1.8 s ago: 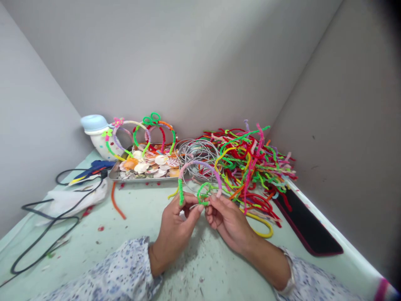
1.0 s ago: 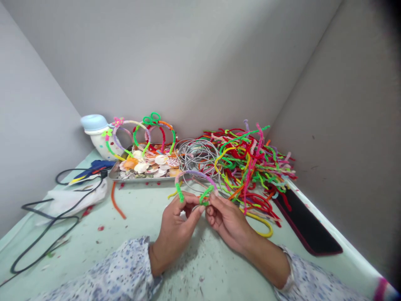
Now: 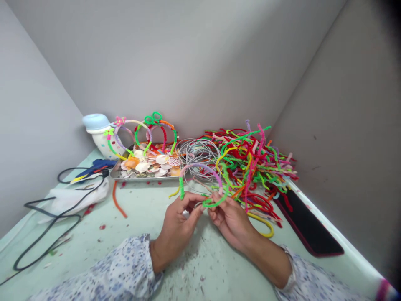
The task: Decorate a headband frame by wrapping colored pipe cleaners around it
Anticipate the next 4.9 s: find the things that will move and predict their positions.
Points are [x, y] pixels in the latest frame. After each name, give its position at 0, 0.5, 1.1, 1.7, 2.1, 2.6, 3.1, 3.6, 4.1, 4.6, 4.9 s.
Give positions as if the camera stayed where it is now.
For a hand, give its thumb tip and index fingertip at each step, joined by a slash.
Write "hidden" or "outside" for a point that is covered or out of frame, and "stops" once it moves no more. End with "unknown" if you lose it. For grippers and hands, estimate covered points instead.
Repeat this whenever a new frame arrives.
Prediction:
headband wrapped in purple, pink and green: [200, 165] [205, 157] [203, 161] [201, 169] [200, 172] [199, 175] [200, 172] [197, 175] [208, 161] stops
green pipe cleaner: [221, 201] [221, 208] [215, 225] [217, 233] [218, 238] [219, 242] [215, 238] [214, 243] [202, 229] [196, 219] [196, 196]
left hand: [203, 207]/[205, 201] [199, 200]/[204, 204] [205, 203]/[204, 206] [203, 206]/[205, 209] [202, 207]/[205, 210] [202, 210]/[204, 214] [201, 207]/[204, 209] [200, 209]/[205, 214] [204, 204]/[203, 209] [203, 202]/[204, 206] [201, 201]/[201, 200]
right hand: [215, 193]/[213, 203] [216, 192]/[211, 200] [214, 193]/[210, 200] [215, 193]/[212, 202] [214, 193]/[212, 203] [213, 193]/[212, 204] [216, 191]/[212, 201] [214, 195]/[214, 203] [219, 190]/[215, 195] [216, 192]/[210, 198] [215, 193]/[210, 199]

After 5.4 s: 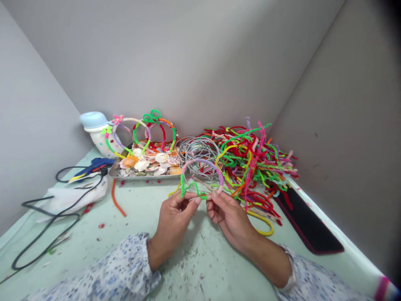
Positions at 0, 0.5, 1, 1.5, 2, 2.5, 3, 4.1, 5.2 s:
headband wrapped in purple, pink and green: [202, 161] [201, 164] [200, 169] [199, 170] [199, 170] [199, 170] [201, 160] [199, 171] [201, 168]
green pipe cleaner: [192, 182] [193, 179] [193, 179] [193, 180] [193, 179] [195, 181] [191, 181] [215, 229] [210, 230]
left hand: [201, 199]/[201, 200] [201, 200]/[201, 199] [201, 201]/[201, 200] [198, 200]/[199, 200] [200, 201]/[199, 199] [200, 203]/[203, 202] [196, 193]/[197, 209] [201, 200]/[200, 209] [206, 203]/[208, 205]

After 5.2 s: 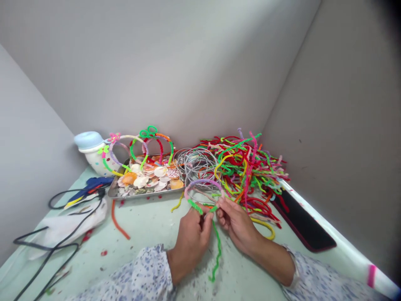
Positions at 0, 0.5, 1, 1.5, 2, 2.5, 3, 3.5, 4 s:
headband wrapped in purple, pink and green: [203, 181] [202, 181] [203, 177] [203, 178] [204, 179] [209, 170] stops
green pipe cleaner: [219, 243] [215, 244] [216, 241] [218, 243] [211, 239] [211, 233] [197, 235] [202, 201] [197, 199]
left hand: [211, 215]/[214, 217] [211, 216]/[212, 219] [209, 211]/[212, 218] [211, 213]/[214, 217] [210, 213]/[214, 218] [214, 209]/[211, 219] [207, 204]/[209, 217] [206, 206]/[208, 211] [206, 207]/[207, 207]

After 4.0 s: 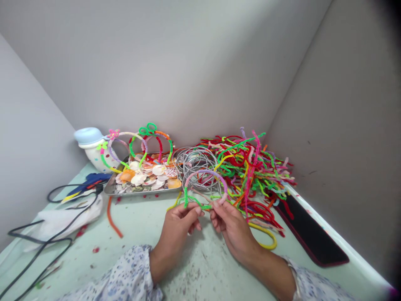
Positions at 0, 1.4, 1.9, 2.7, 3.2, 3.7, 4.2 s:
green pipe cleaner: [192, 200] [198, 206] [198, 205] [200, 206] [201, 201] [201, 211] [206, 210]
left hand: [201, 209]/[203, 209] [202, 213]/[204, 217] [204, 214]/[204, 214] [203, 217]/[207, 220] [199, 208]/[199, 212] [201, 214]/[203, 208] [206, 224]/[214, 225]
right hand: [214, 201]/[213, 212] [215, 200]/[214, 213] [215, 200]/[214, 212] [215, 200]/[215, 210] [219, 197]/[217, 202] [218, 200]/[216, 204] [218, 202]/[215, 208]

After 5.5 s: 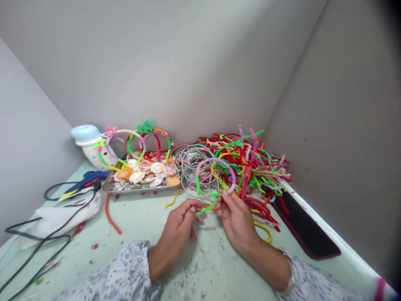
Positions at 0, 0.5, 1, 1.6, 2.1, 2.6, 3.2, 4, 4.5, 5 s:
headband wrapped in purple, pink and green: [215, 160] [206, 166] [204, 169] [207, 163] [205, 164] [202, 169] [202, 169] [200, 173] [198, 177] [197, 180]
green pipe cleaner: [209, 207] [192, 225] [185, 211] [185, 212] [183, 217] [185, 226] [188, 238] [195, 243] [198, 244] [201, 247]
left hand: [197, 207]/[206, 207] [205, 209]/[206, 207] [201, 207]/[205, 208] [202, 204]/[203, 207] [202, 203]/[198, 213] [200, 207]/[201, 214] [201, 210]/[204, 210] [200, 212]/[207, 206] [199, 214]/[208, 207] [198, 218]/[208, 211]
right hand: [223, 191]/[222, 195] [216, 196]/[214, 200] [212, 200]/[210, 204] [213, 199]/[210, 202] [210, 200]/[208, 205] [212, 198]/[209, 207] [213, 199]/[210, 206] [213, 199]/[211, 206] stops

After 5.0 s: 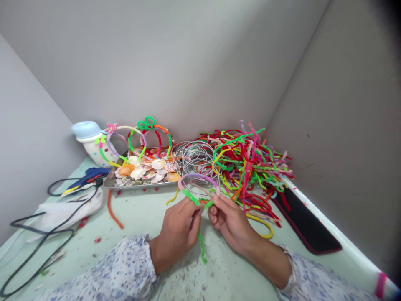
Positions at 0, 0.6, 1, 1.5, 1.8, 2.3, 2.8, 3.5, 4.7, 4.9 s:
headband wrapped in purple, pink and green: [198, 176] [209, 163] [209, 162] [208, 157] [206, 161] [205, 165] [203, 171] [202, 171] [203, 173] [202, 174]
green pipe cleaner: [202, 242] [192, 218] [190, 229] [198, 198] [189, 192] [190, 192] [191, 193] [194, 198] [200, 202] [201, 203]
left hand: [199, 213]/[209, 207] [197, 198]/[197, 206] [206, 203]/[206, 214] [204, 204]/[205, 204] [202, 204]/[203, 205] [202, 202]/[200, 202] [201, 204]/[201, 208] [201, 205]/[204, 205] [203, 212]/[210, 213] [202, 212]/[210, 214]
right hand: [213, 195]/[214, 204] [220, 190]/[219, 195] [218, 191]/[216, 195] [214, 195]/[211, 200] [213, 195]/[211, 203] [214, 195]/[211, 203] [213, 195]/[212, 206] [213, 194]/[213, 205] [216, 192]/[215, 203] [216, 191]/[215, 203]

